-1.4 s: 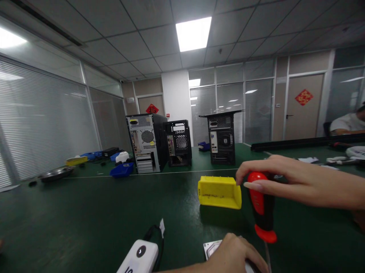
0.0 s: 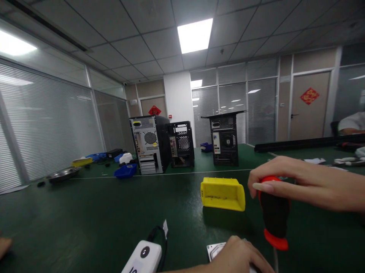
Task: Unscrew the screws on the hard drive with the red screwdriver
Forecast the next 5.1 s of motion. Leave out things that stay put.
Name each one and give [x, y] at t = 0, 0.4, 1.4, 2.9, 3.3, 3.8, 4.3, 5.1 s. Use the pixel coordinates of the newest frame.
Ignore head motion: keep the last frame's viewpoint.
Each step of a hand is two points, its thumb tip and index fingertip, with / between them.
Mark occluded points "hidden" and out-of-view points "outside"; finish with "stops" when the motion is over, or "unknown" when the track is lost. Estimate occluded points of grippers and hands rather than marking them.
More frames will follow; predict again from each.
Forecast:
right hand: [260, 189]/[250, 191] [260, 190]/[251, 194] [262, 201]/[249, 196] [264, 202]/[247, 190] [260, 200]/[252, 195] [253, 183]/[254, 192] [247, 185]/[268, 195] [254, 189]/[263, 195]

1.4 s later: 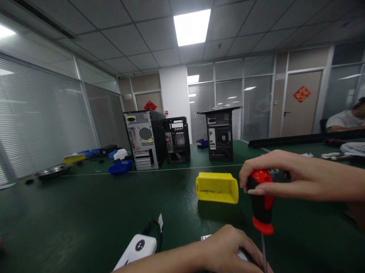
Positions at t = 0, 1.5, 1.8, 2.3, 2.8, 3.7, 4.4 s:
right hand: [254, 193]/[241, 189] [256, 194]/[240, 183] [252, 193]/[244, 188] [245, 176]/[246, 186] [240, 178]/[259, 188] [246, 182]/[255, 188] [253, 181]/[245, 188]

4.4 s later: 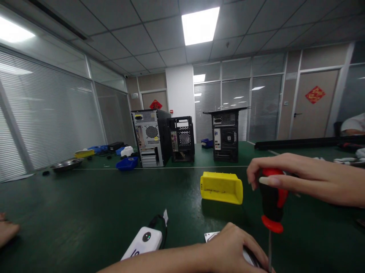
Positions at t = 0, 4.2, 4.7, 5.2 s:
left hand: outside [293, 270]/outside unknown

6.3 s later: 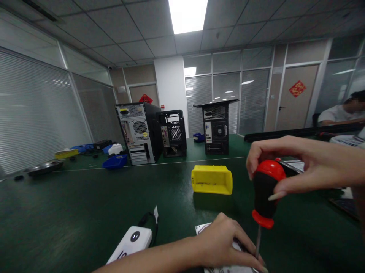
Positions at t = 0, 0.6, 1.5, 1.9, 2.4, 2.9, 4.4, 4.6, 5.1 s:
red and black screwdriver: [265, 210] [266, 212] [268, 212] [267, 214] [270, 218] [268, 216] [266, 212] [265, 212] [263, 214]
left hand: outside outside/[266, 264] outside/[266, 266] outside/[267, 266] outside/[268, 271] outside/[270, 271] outside/[271, 257] outside/[268, 252] outside/[265, 241]
right hand: [265, 195]/[253, 177] [260, 196]/[252, 181] [267, 192]/[244, 173] [270, 202]/[251, 185] [292, 203]/[258, 176] [272, 206]/[251, 184] [280, 191]/[251, 168] [274, 193]/[247, 170] [259, 194]/[242, 179]

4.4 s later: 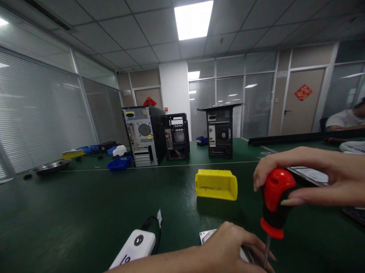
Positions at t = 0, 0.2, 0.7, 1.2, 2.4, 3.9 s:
left hand: outside/[278, 267] outside/[275, 262] outside/[272, 250] outside/[274, 252] outside/[275, 257] outside/[280, 262]
right hand: [289, 198]/[258, 173] [282, 199]/[254, 175] [267, 201]/[249, 184] [290, 219]/[250, 191] [276, 214]/[258, 198] [253, 202]/[252, 192]

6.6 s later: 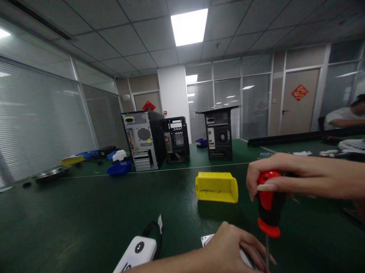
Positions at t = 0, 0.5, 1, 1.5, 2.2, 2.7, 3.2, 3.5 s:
red and black screwdriver: [269, 218] [272, 223] [271, 223] [275, 221] [268, 219] [271, 221] [265, 218] [261, 218]
left hand: outside/[276, 267] outside/[277, 267] outside outside/[288, 268] outside/[288, 270] outside/[285, 272] outside/[278, 270] outside/[277, 271]
right hand: [253, 185]/[253, 195] [267, 186]/[250, 193] [260, 196]/[256, 201] [272, 203]/[252, 191] [260, 202]/[256, 198] [272, 208]/[253, 195] [257, 207]/[256, 195] [250, 201]/[254, 199]

